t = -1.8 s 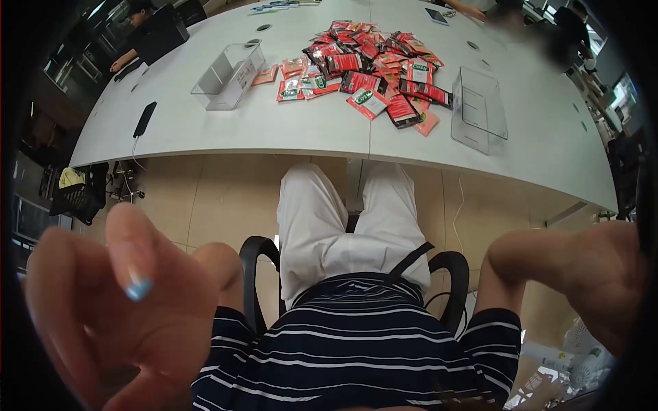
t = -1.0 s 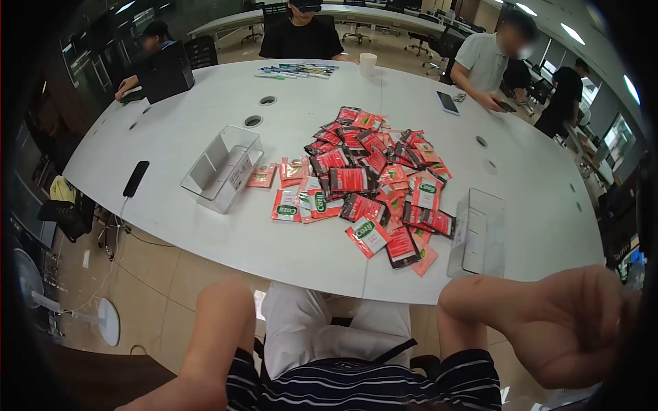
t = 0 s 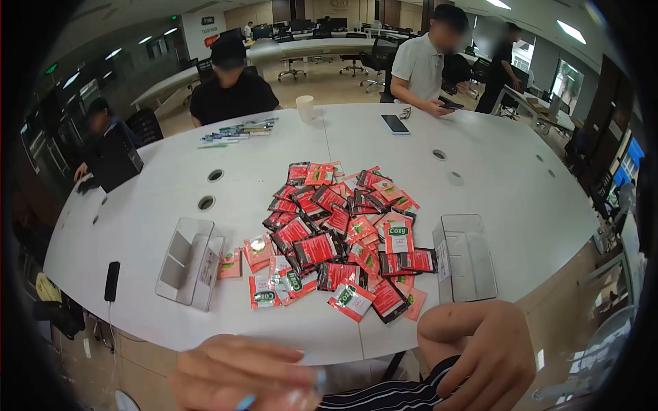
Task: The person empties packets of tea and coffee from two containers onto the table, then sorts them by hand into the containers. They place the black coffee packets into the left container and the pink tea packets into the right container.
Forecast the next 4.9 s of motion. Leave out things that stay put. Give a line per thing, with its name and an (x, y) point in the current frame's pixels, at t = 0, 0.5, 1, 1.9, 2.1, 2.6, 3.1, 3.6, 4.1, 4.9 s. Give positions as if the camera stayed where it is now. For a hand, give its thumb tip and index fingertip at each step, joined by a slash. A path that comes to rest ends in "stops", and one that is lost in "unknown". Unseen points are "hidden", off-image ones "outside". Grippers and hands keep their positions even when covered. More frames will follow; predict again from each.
clear plastic container: (466, 258) (466, 258) (466, 258) (466, 258) (466, 258) (466, 258) (466, 258) (466, 258) (466, 258) (480, 264)
pink Cozy tea packet: (364, 258) (364, 258) (364, 258) (364, 258) (364, 258) (364, 258) (364, 258) (367, 251) (450, 237) (501, 266)
left hand: outside/(184, 388) outside (418, 388)/(430, 379) (404, 393)/(419, 391) (402, 393)/(416, 390) (401, 346)/(412, 338) (321, 267)/(317, 240) (312, 263)/(309, 240) (332, 283)/(334, 266) (205, 267)/(194, 251)
right hand: outside (459, 410)/(460, 403) outside/(470, 402) (337, 353)/(324, 328) (336, 342)/(329, 317) (356, 314)/(347, 281) (351, 270)/(351, 251) (369, 251)/(363, 234) (454, 241)/(461, 226) (510, 265)/(514, 260)

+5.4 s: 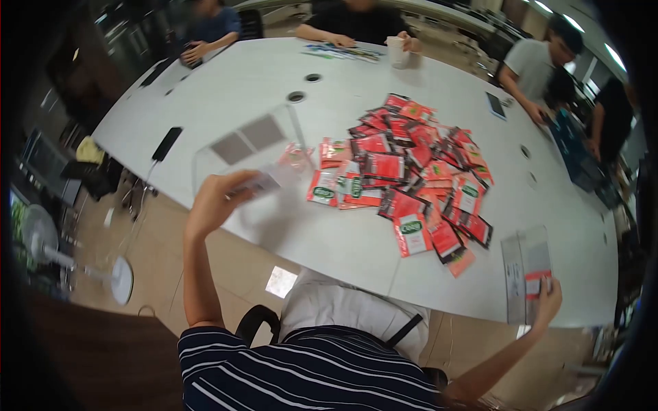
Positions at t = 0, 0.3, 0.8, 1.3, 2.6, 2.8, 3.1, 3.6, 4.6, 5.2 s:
clear plastic container: (250, 156) (308, 249) (327, 240) (337, 232) (342, 218) stops
clear plastic container: (526, 274) (527, 288) (507, 297) (479, 301) (453, 255) stops
pink Cozy tea packet: (538, 285) (539, 290) (517, 291) (484, 281) (487, 231) (509, 196) (513, 202) (508, 201) (506, 197) (417, 208)
left hand: (251, 195)/(256, 176) (289, 289)/(306, 280) (312, 276)/(326, 270) (372, 291)/(372, 277) (410, 283)/(408, 253) (428, 288)/(430, 275) (428, 283)/(426, 275) (427, 282)/(428, 275) (354, 256)/(349, 210) unknown
right hand: (545, 278)/(548, 281) (546, 288)/(547, 288) (526, 293)/(529, 290) (495, 285)/(497, 283) (496, 219)/(494, 217) (517, 195)/(517, 189) (514, 202)/(524, 190) (511, 200)/(512, 193) (512, 197)/(512, 192) (448, 235)/(450, 222)

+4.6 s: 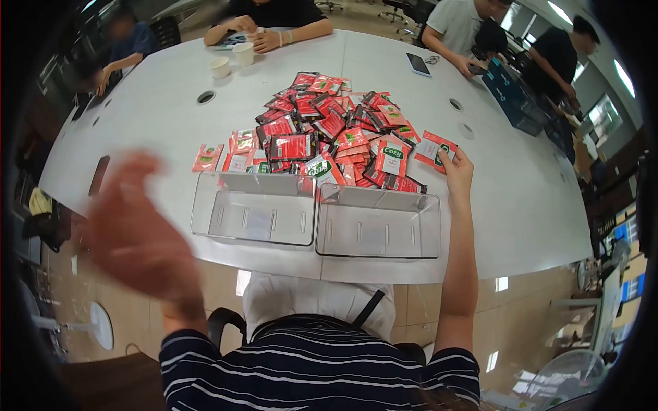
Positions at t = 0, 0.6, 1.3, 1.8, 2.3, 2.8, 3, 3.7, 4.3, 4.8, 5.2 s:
pink Cozy tea packet: (435, 151) (327, 182) (340, 197) (339, 196) (339, 196) (339, 196) (339, 196) (339, 196) (336, 227) (332, 196) (336, 195)
right hand: (441, 150)/(441, 145) (366, 204)/(364, 190) (343, 210)/(344, 170) (462, 226)/(452, 203) (439, 231)/(445, 202) (395, 269)/(435, 204) (393, 267)/(431, 206) (366, 233)/(374, 221) (341, 246)/(340, 223) (336, 220)/(333, 208) (335, 197)/(335, 172)

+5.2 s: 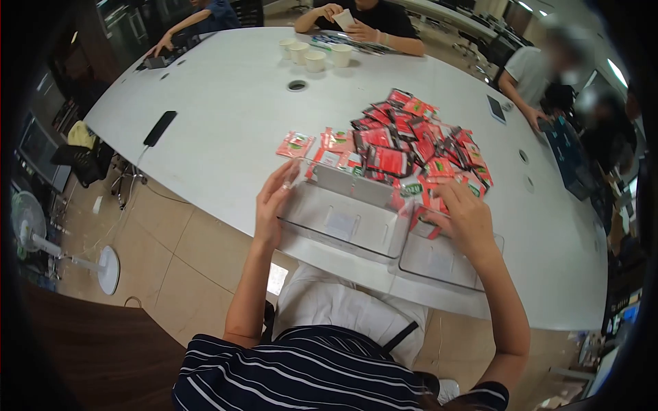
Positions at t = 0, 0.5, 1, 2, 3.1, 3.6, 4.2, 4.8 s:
left hand: (286, 186)/(290, 161) (255, 156)/(266, 125) (298, 62)/(342, 59) (268, 98)/(274, 92) (286, 121)/(289, 117) (277, 109)/(276, 119) (289, 395)/(372, 361) unknown
right hand: (429, 219)/(439, 198) (521, 248)/(527, 233) (529, 285)/(524, 269) (515, 272)/(504, 249) (529, 288)/(503, 298) (525, 282)/(502, 296) unknown

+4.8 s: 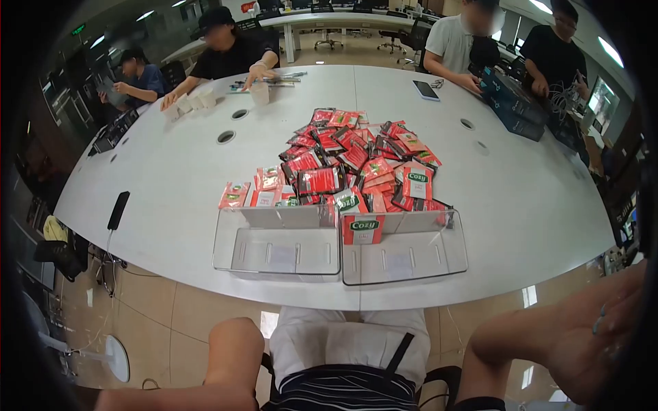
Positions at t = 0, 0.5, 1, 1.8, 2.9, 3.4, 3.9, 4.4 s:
pink Cozy tea packet: (417, 183) (417, 183) (416, 182) (422, 198) (401, 224) stops
pink Cozy tea packet: hidden hidden hidden hidden hidden hidden (416, 173) (447, 224)

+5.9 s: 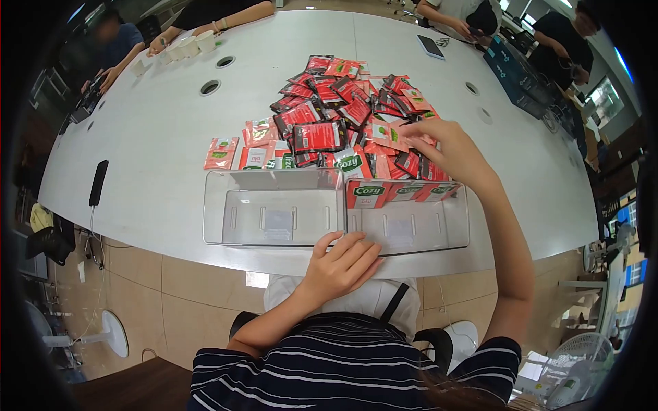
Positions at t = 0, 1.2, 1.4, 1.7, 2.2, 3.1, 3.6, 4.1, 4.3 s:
bunch of black and red coffee packets: hidden (341, 86) (328, 97) (314, 128) (313, 91) (295, 107) (306, 196) (269, 293) (246, 285)
left hand: (375, 258)/(377, 247) (375, 261)/(377, 249) (376, 262)/(377, 248) (375, 262)/(373, 247) (375, 263)/(374, 248) (376, 264)/(378, 249) (311, 251)/(239, 200) (294, 277)/(273, 243) (259, 290)/(238, 251)
right hand: (408, 145)/(407, 134) (349, 104)/(349, 95) (331, 114)/(331, 99) (318, 153)/(317, 131) (321, 106)/(315, 91) (305, 106)/(289, 98) (353, 184)/(313, 156) (312, 273)/(279, 254) (290, 241)/(267, 232)

